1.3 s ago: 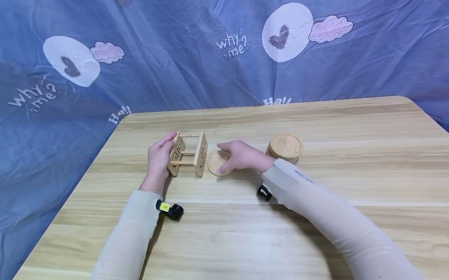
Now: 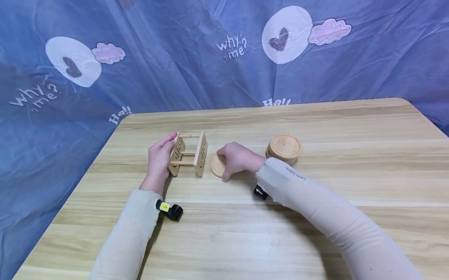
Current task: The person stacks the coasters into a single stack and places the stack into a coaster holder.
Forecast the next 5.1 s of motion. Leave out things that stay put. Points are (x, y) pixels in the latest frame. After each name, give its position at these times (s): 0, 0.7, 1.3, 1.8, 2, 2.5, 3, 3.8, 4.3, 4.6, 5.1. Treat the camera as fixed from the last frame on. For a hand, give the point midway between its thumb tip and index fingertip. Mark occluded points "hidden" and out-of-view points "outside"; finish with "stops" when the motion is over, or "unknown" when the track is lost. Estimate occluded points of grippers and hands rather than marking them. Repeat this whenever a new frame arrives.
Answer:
round wooden coaster: (223, 165) (231, 164) (253, 155) (269, 146) (276, 144) (286, 144) (285, 143) (288, 144) stops
stack of round wooden coasters: (283, 151) (283, 151) (283, 151) (283, 151) (283, 151) (283, 151) (283, 151) (283, 151) (283, 151) (290, 154) (294, 154)
left hand: (178, 137) (177, 137) (177, 137) (178, 137) (177, 137) (178, 137) (178, 137) (172, 132) (235, 123) (280, 140) (297, 139)
right hand: (227, 174) (237, 172) (262, 163) (272, 149) (280, 144) (289, 142) (288, 143) (301, 136) (309, 146) (300, 151) (296, 153)

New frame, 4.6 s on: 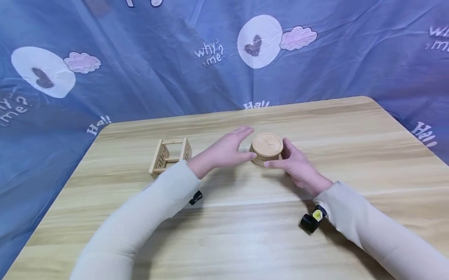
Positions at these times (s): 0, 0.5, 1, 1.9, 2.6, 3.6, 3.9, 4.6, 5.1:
round wooden coaster: (267, 144) (269, 144) (269, 144) (268, 144) (267, 143) (256, 140) (250, 139) (245, 141) (230, 138)
stack of round wooden coasters: (266, 152) (270, 152) (269, 150) (267, 150) (265, 147) (261, 145) (259, 142) (257, 141) (245, 138)
left hand: (259, 140) (275, 139) (274, 142) (273, 141) (272, 142) (261, 141) (255, 140) (248, 142) (237, 139)
right hand: (279, 150) (275, 151) (274, 151) (272, 152) (272, 152) (268, 148) (267, 144) (266, 144) (251, 138)

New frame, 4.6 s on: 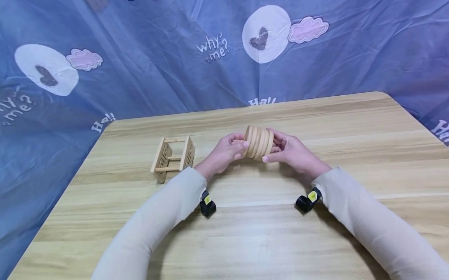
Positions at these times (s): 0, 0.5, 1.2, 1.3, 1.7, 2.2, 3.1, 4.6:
round wooden coaster: (249, 140) (233, 138) (183, 132) (176, 133) (154, 140) (144, 144) (148, 145) (155, 147)
stack of round wooden coasters: (260, 143) (246, 140) (200, 133) (192, 133) (172, 140) (165, 143) (166, 145) (170, 146)
left hand: (252, 141) (240, 138) (193, 132) (186, 133) (165, 139) (167, 148) (166, 150) (172, 146)
right hand: (271, 143) (255, 138) (211, 128) (205, 129) (184, 135) (169, 141) (172, 146) (176, 149)

